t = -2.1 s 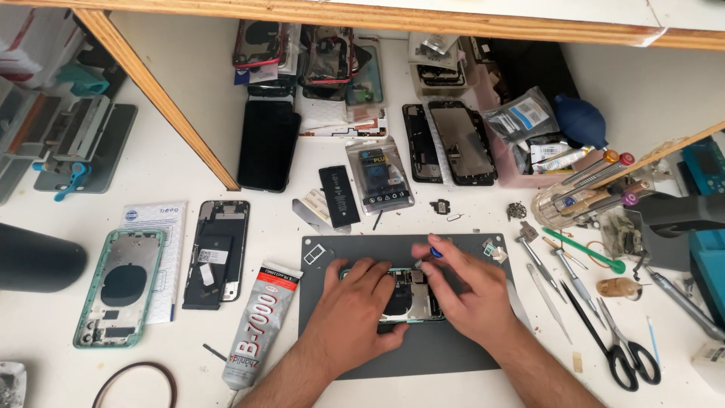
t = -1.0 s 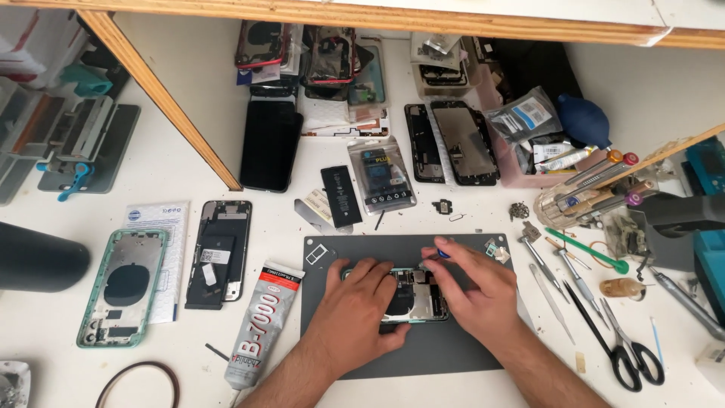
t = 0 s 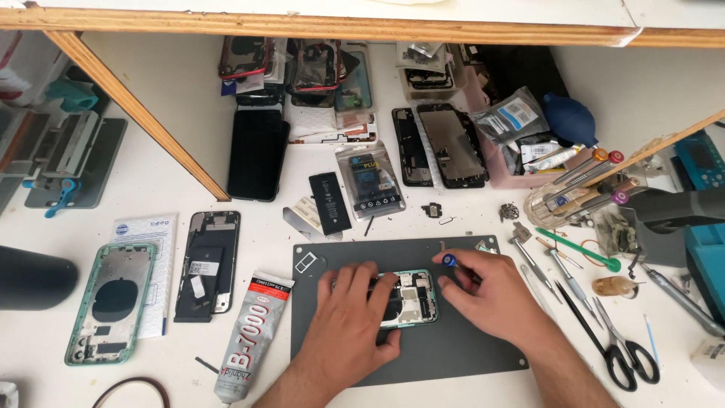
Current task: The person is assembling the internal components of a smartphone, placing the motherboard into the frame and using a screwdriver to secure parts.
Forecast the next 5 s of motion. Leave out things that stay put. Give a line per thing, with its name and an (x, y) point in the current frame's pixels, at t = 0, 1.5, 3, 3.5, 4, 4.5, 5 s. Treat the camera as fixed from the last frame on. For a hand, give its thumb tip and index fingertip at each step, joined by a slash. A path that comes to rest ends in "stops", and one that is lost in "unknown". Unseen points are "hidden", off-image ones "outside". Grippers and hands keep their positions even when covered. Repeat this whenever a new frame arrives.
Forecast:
precision screwdriver with blue cap: (455, 266) (448, 279) (472, 251) (458, 250) (507, 267) (455, 355) (441, 330)
left hand: (394, 334)/(390, 278) (395, 334)/(383, 277) (400, 338)/(380, 276) (401, 337)/(380, 275) (408, 322)/(409, 304) (408, 314)/(416, 316) (400, 306)/(406, 313)
right hand: (444, 280)/(434, 262) (425, 288)/(425, 283) (462, 253)/(458, 247) (458, 256)/(454, 246) (462, 268)/(464, 261) (437, 324)/(427, 314) (419, 312)/(421, 303)

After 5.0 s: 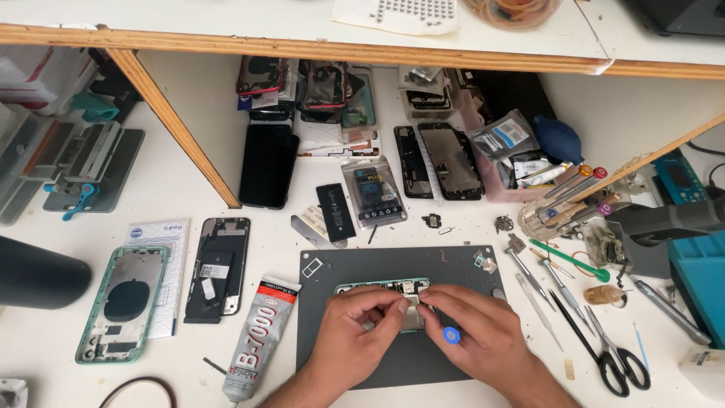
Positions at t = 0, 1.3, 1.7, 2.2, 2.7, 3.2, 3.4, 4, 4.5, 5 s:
precision screwdriver with blue cap: (444, 324) (429, 290) (428, 292) (470, 245) (508, 237) (495, 241) (491, 242) (491, 244) (488, 245) (484, 245)
left hand: (404, 303)/(410, 310) (397, 336)/(382, 280) (397, 336)/(383, 280) (394, 338)/(385, 276) (401, 333)/(388, 271) stops
right hand: (423, 309)/(425, 299) (431, 295)/(419, 282) (430, 293)/(419, 281) (477, 263)/(462, 247) (487, 252)/(517, 211) (480, 256)/(506, 218) (477, 257)/(503, 220) (478, 260)/(501, 222) (477, 261)/(500, 223) (474, 261)/(493, 224)

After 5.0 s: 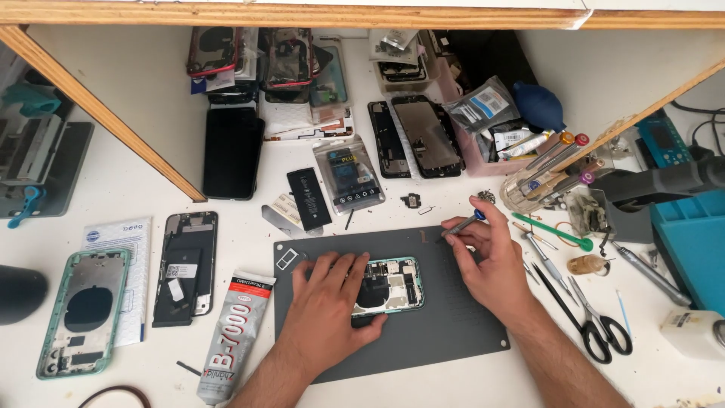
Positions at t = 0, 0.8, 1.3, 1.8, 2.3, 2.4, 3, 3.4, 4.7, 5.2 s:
precision screwdriver with blue cap: (462, 224) (463, 224) (461, 224) (460, 227) (487, 279) (485, 299) (459, 321) (458, 316) (441, 230) (430, 235)
left hand: (385, 315)/(364, 256) (385, 316)/(364, 256) (384, 316)/(363, 257) (385, 315)/(364, 256) (393, 302)/(382, 286) (393, 305)/(385, 293) (383, 308)/(381, 303) (380, 305)/(382, 300) (400, 324)/(377, 269) (400, 324)/(384, 269)
right hand: (453, 241)/(471, 201) (452, 240)/(473, 199) (451, 241)/(469, 201) (450, 241)/(468, 203) (453, 298)/(520, 255) (446, 314)/(522, 282) (426, 332)/(492, 312) (424, 329)/(493, 305) (421, 251)/(460, 196) (410, 254)/(436, 212)

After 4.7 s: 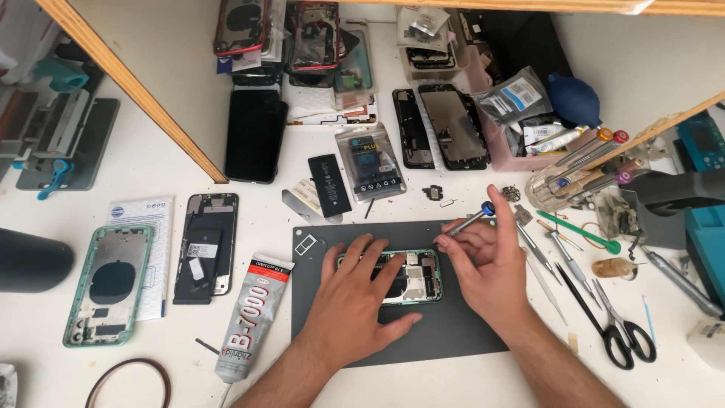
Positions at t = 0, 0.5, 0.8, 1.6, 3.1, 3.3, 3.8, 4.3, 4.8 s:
precision screwdriver with blue cap: (467, 223) (455, 228) (451, 230) (440, 238) stops
right hand: (445, 243)/(490, 189) (433, 246)/(463, 204) (430, 247)/(460, 205) (425, 251)/(444, 218) (438, 246)/(440, 223) (433, 250)/(439, 226) (431, 248)/(439, 223) (437, 253)/(447, 221) (436, 253)/(444, 222)

